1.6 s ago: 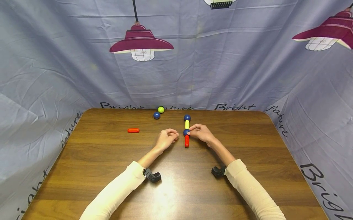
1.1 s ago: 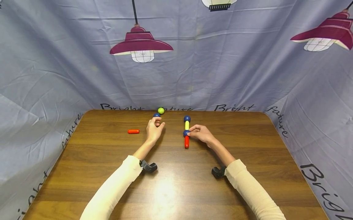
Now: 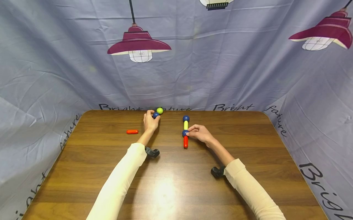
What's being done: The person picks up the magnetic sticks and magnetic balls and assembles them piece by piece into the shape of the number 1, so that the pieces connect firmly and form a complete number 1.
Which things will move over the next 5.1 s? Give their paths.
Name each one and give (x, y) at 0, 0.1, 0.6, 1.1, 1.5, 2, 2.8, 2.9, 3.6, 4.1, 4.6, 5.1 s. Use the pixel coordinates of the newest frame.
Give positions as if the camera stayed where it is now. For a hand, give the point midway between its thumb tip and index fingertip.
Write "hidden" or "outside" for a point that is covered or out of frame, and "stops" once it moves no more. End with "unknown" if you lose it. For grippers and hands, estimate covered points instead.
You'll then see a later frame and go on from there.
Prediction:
blue magnetic ball: (156, 115) (155, 115) (157, 119) (160, 123) (165, 128) (173, 135) (181, 148) (183, 149) (184, 150) stops
left hand: (160, 114) (159, 114) (160, 118) (163, 122) (168, 128) (176, 135) (185, 149) (186, 150) (188, 151) stops

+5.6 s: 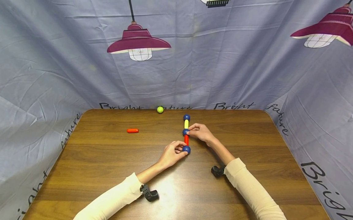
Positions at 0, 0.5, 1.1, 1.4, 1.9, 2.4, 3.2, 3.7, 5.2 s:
red magnetic stick: (132, 130) (132, 130) (132, 130) (132, 130) (133, 130) (134, 130) (157, 136) (169, 143) (186, 162)
left hand: (190, 150) (174, 137) (146, 128) (138, 128) (135, 129) (138, 130) (160, 138) (172, 146) (189, 163)

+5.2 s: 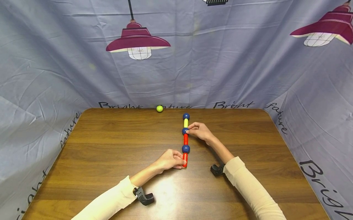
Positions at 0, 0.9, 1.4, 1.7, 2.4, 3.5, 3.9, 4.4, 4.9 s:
left hand: (189, 162) (189, 161) (190, 161) (190, 161) (190, 161) (190, 161) (187, 157) (170, 127) (161, 110)

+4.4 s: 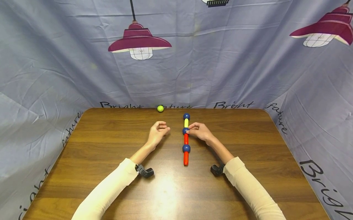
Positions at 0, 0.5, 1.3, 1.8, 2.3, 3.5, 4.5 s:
yellow-green magnetic ball: (161, 109) (161, 109) (161, 108) (162, 108) (164, 111) (174, 128) (176, 138)
left hand: (171, 127) (161, 110) (165, 107) (165, 107) (167, 110) (178, 128) (180, 137)

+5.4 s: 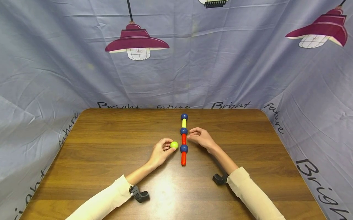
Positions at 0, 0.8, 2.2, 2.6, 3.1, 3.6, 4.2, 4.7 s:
yellow-green magnetic ball: (174, 145) (176, 154) (176, 158) (177, 159) (178, 160) (179, 163) (181, 170) (181, 169)
left hand: (177, 146) (179, 155) (179, 159) (179, 160) (180, 162) (181, 165) (185, 172) (184, 171)
right hand: (192, 135) (193, 147) (190, 159) stops

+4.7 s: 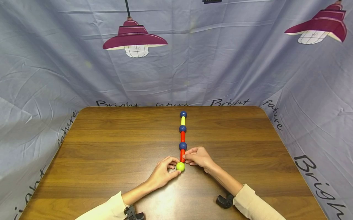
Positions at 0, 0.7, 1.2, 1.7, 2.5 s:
blue magnetic ball: (183, 146) (183, 146) (182, 146) (180, 146) (176, 145)
blue, yellow and red ball-and-stick chain: (183, 129) (183, 129) (182, 129) (179, 129) (175, 128)

